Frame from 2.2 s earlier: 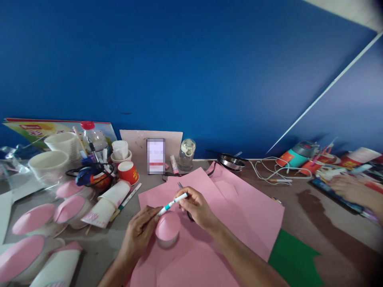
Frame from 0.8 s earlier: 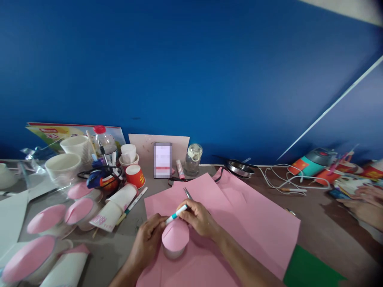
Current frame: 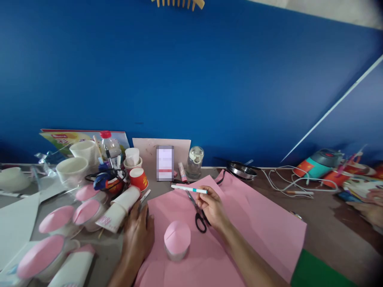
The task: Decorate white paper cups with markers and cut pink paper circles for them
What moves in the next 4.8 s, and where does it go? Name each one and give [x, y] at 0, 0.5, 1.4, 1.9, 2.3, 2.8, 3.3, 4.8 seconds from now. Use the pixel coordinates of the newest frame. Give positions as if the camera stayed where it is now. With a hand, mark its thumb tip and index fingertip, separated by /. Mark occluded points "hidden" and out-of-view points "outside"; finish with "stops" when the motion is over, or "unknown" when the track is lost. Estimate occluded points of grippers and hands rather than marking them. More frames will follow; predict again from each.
white marker with green band and beige end: [141, 201] [143, 205] [160, 218] [175, 220] [179, 211] [174, 206] [182, 211] [159, 198]
large pink paper sheet: [197, 248] [197, 248] [197, 248] [197, 248] [197, 248] [197, 248] [197, 248] [204, 250]
left hand: [148, 214]/[148, 204] [143, 215]/[143, 208] [161, 208]/[166, 209] [175, 219]/[174, 231] [175, 221]/[177, 226] [168, 215]/[170, 218] [173, 221]/[174, 231] [154, 216]/[154, 206]
right hand: [200, 193]/[200, 190] [196, 198]/[198, 183] [189, 199]/[183, 203] [182, 203]/[184, 208] [188, 197]/[188, 202] [189, 201]/[189, 197] [187, 204]/[184, 208] [192, 208]/[190, 207]

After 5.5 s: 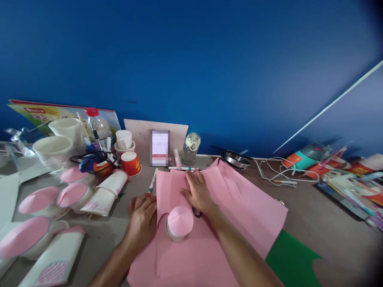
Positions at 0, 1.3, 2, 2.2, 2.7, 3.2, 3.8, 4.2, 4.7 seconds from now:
white marker with pink band: hidden [184, 187] [170, 195] [169, 200] [168, 197] [169, 197] [173, 198] [174, 198] [168, 206]
large pink paper sheet: [196, 231] [202, 247] [203, 250] stops
right hand: [183, 188]/[184, 173] [189, 184]/[184, 182] [179, 193]/[173, 193] [176, 196]/[170, 196] [178, 195]/[176, 195] [182, 190]/[184, 199] [185, 191]/[185, 197] [185, 190]/[185, 197] [175, 199]/[175, 204]

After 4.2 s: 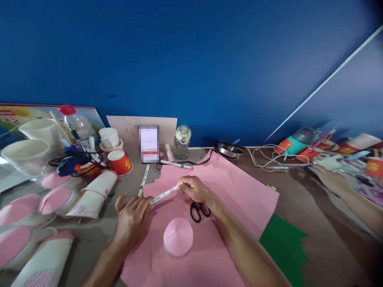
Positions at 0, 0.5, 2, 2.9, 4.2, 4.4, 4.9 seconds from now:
white marker with pink band: [166, 195] [159, 203] [149, 200] [195, 180] [185, 208] [187, 203] [187, 181]
white paper cup with pink cone top: [178, 237] [178, 237] [178, 237] [178, 237] [148, 191] [150, 193] [162, 205]
left hand: [150, 203]/[154, 201] [153, 205]/[157, 203] [150, 202]/[146, 202] [166, 259]/[167, 201] [145, 189]/[159, 187] [147, 193]/[158, 180] [159, 209]/[160, 180]
right hand: [176, 186]/[177, 192] [166, 196]/[167, 200] [166, 200]/[156, 190] [190, 177]/[190, 170] [178, 212]/[173, 195] [180, 204]/[177, 188] [183, 180]/[177, 172]

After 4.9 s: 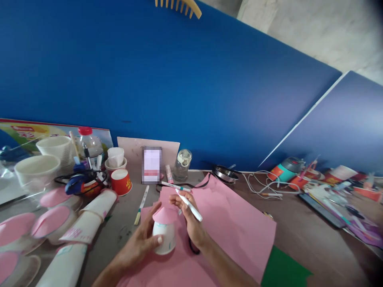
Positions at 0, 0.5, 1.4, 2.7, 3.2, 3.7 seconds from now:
white marker with pink band: [189, 205] [187, 212] [184, 212] [181, 222] stops
left hand: [161, 234]/[161, 202] [163, 236]/[165, 203] [167, 239]/[174, 215] [168, 241]/[175, 221] [167, 240]/[172, 224] [167, 240]/[173, 221]
right hand: [186, 204]/[180, 194] [181, 213]/[175, 201] [175, 214]/[172, 201] [170, 233]/[166, 213] [167, 234]/[164, 213] [167, 235]/[163, 214]

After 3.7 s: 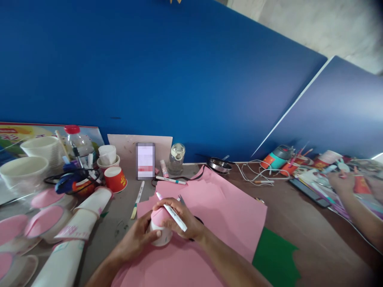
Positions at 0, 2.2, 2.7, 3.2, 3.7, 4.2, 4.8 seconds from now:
white marker with pink band: [172, 213] [179, 219] [177, 221] [177, 220] [179, 216] [177, 222] [179, 218]
white paper cup with pink cone top: [160, 226] [147, 203] stops
left hand: [162, 230]/[168, 212] [143, 204]/[157, 204] [144, 206]/[154, 197] [145, 206]/[154, 193] stops
right hand: [160, 225]/[157, 206] [170, 219]/[160, 214] [167, 215]/[159, 216] [166, 215]/[158, 216] [170, 211]/[162, 214] [166, 216]/[158, 219] [169, 212]/[161, 216]

